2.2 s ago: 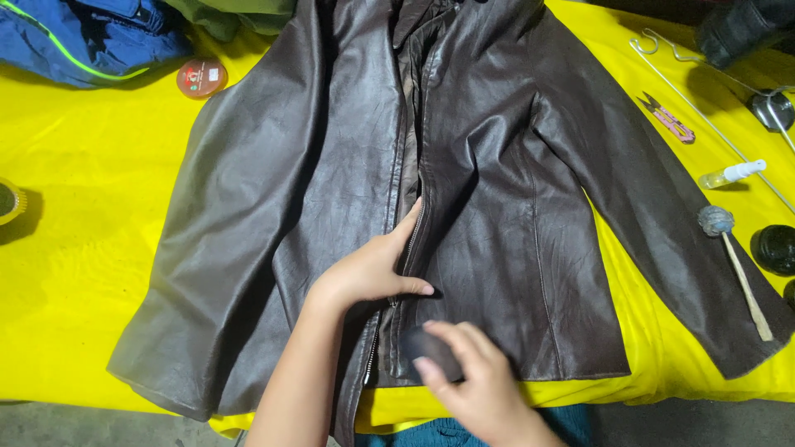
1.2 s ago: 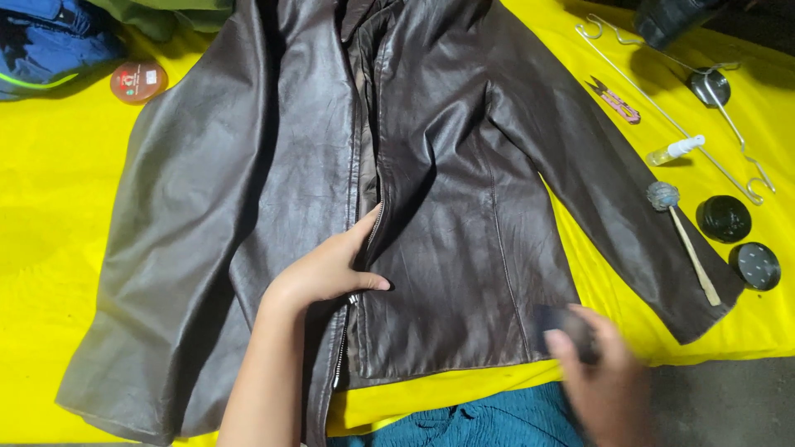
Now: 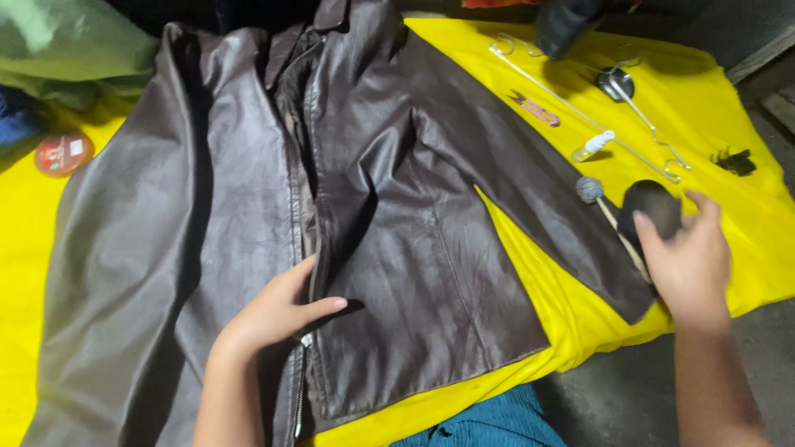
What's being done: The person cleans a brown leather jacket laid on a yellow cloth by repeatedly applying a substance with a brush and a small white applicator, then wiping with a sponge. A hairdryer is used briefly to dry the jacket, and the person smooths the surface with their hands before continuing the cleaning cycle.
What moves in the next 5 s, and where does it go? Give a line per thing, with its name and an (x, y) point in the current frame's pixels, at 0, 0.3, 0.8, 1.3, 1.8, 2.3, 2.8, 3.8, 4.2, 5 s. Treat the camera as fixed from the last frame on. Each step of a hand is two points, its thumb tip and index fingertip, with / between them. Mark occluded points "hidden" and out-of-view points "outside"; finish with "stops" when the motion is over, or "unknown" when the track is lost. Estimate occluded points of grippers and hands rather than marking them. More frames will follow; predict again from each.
dark sponge: (650, 209) (622, 154) (610, 160) (620, 164) stops
wooden-handled dauber brush: (614, 223) (614, 223) (614, 223) (614, 223) (621, 224) (697, 224) (685, 222) (459, 365) (501, 346) (586, 358)
brown leather jacket: (311, 223) (312, 218) (316, 209) (318, 209) (314, 203) (309, 200) (313, 203) (318, 221) stops
left hand: (343, 302)/(338, 254) (336, 289)/(342, 266) (334, 285)/(340, 272) (329, 284)/(338, 266) (320, 288)/(321, 264) (313, 289)/(314, 268) (321, 289)/(318, 269) (339, 282)/(337, 275) (340, 280)/(344, 265) (333, 265)/(329, 265)
right hand: (638, 219)/(684, 197) (613, 158)/(647, 143) (608, 166)/(629, 149) (649, 157)/(666, 146) (633, 238)/(637, 239) (699, 237)/(700, 230) (690, 226)/(683, 240) (477, 392)/(465, 367) (509, 387)/(501, 356) (595, 381)/(589, 354)

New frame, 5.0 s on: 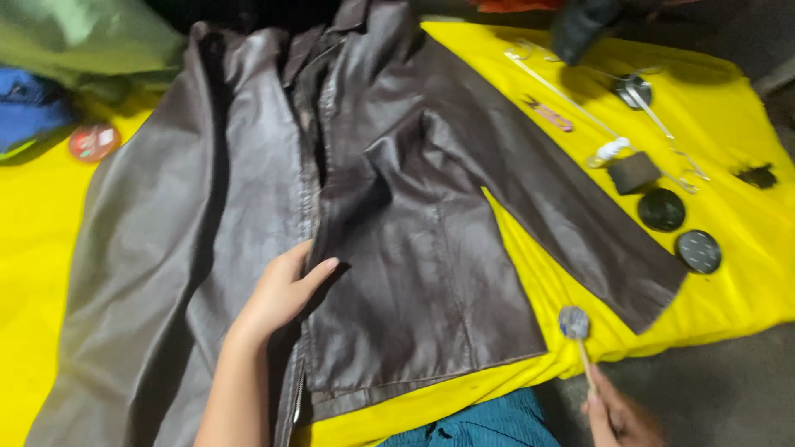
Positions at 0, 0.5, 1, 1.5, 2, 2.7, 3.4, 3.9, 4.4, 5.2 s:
wooden-handled dauber brush: (588, 369) (660, 244) (656, 245) stops
small spray bottle with white top: (607, 153) (607, 153) (605, 153) (599, 131) (373, 297) (345, 351) (396, 344) (523, 319) (552, 340) (343, 396)
right hand: (596, 394)/(593, 366) (671, 270)/(670, 252) (609, 157)/(635, 142) (612, 119)/(617, 135) (367, 295)/(357, 303) (326, 357)/(358, 341) (378, 348)/(409, 339) (505, 319)/(527, 320) (529, 334)/(557, 344) (324, 399)/(355, 387)

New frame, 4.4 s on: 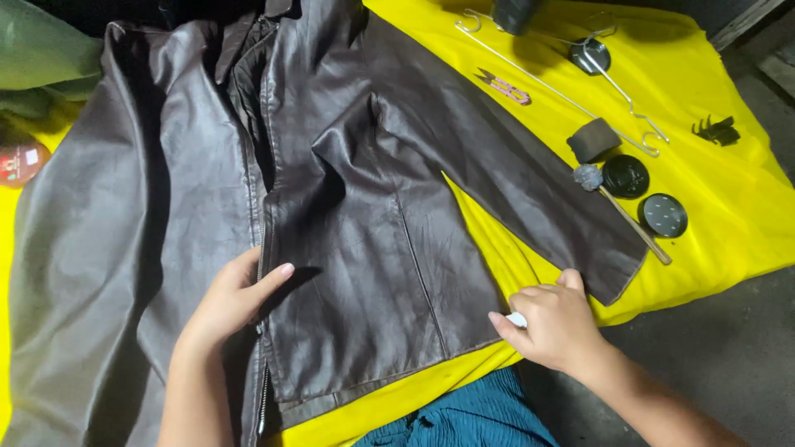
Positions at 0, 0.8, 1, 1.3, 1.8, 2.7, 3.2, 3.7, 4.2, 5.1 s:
small spray bottle with white top: (517, 319) (299, 404) (329, 381) (417, 342) (482, 315) (303, 359) (491, 308) (473, 243) (370, 302) (366, 366)
right hand: (492, 316)/(522, 322) (280, 410)/(313, 393) (305, 390)/(343, 372) (396, 340)/(428, 341) (462, 311)/(493, 318) (285, 362)/(317, 349) (473, 302)/(497, 313) (455, 238)/(476, 247) (350, 304)/(375, 298) (347, 364)/(378, 358)

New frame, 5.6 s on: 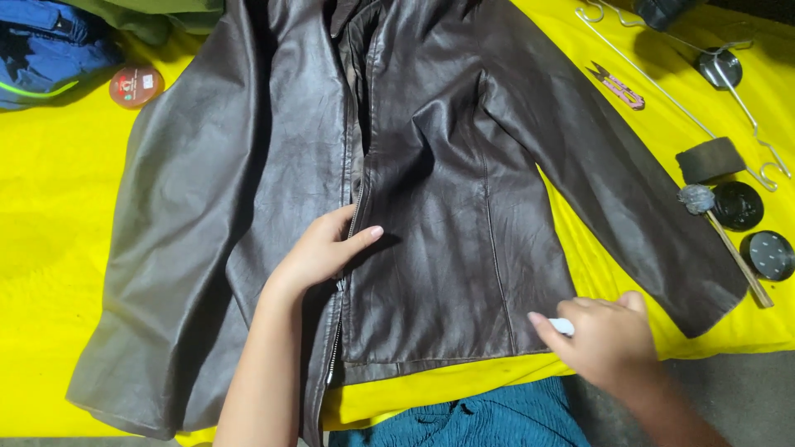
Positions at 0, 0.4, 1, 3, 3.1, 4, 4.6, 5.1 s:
small spray bottle with white top: (562, 327) (620, 317) (679, 181) (671, 132) stops
black and gold hairdryer: hidden hidden hidden hidden hidden hidden (262, 360) (231, 363)
right hand: (535, 320)/(574, 338) (589, 319)/(617, 316) (676, 162)/(687, 175) (705, 180)/(705, 161) (709, 193)/(708, 175) (576, 237)/(569, 223) (529, 251)/(521, 235) (533, 249)/(526, 231)

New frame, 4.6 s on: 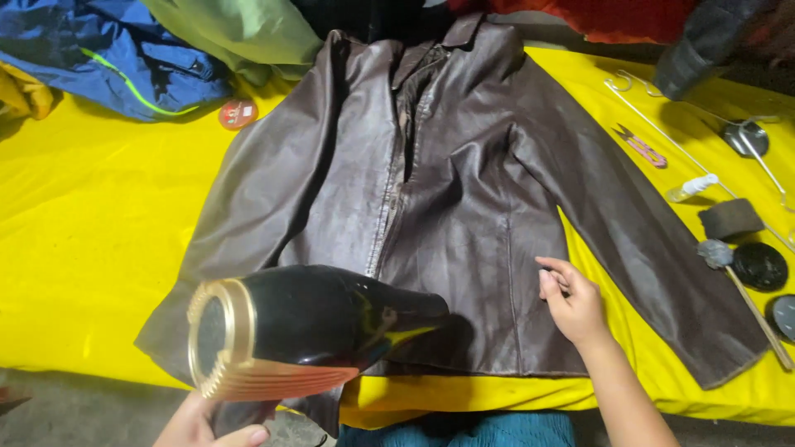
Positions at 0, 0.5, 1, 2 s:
black and gold hairdryer: (298, 333) (274, 331) (287, 326) (306, 351)
left hand: (265, 429)/(267, 372) (261, 423)/(264, 405) (260, 419)/(267, 401) (283, 443)/(271, 384)

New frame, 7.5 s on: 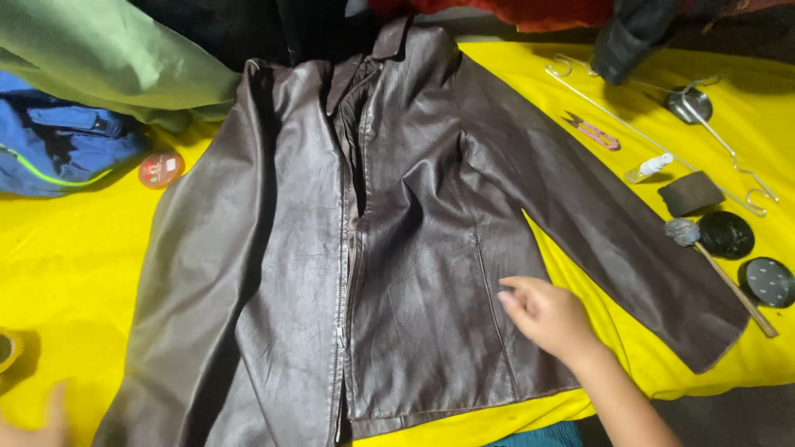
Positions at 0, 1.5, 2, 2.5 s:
brown leather jacket: (360, 236) (362, 254) (381, 239) (371, 243)
right hand: (505, 296)/(503, 282) (444, 431)/(415, 386) (472, 410)/(446, 372) (429, 348)/(427, 307)

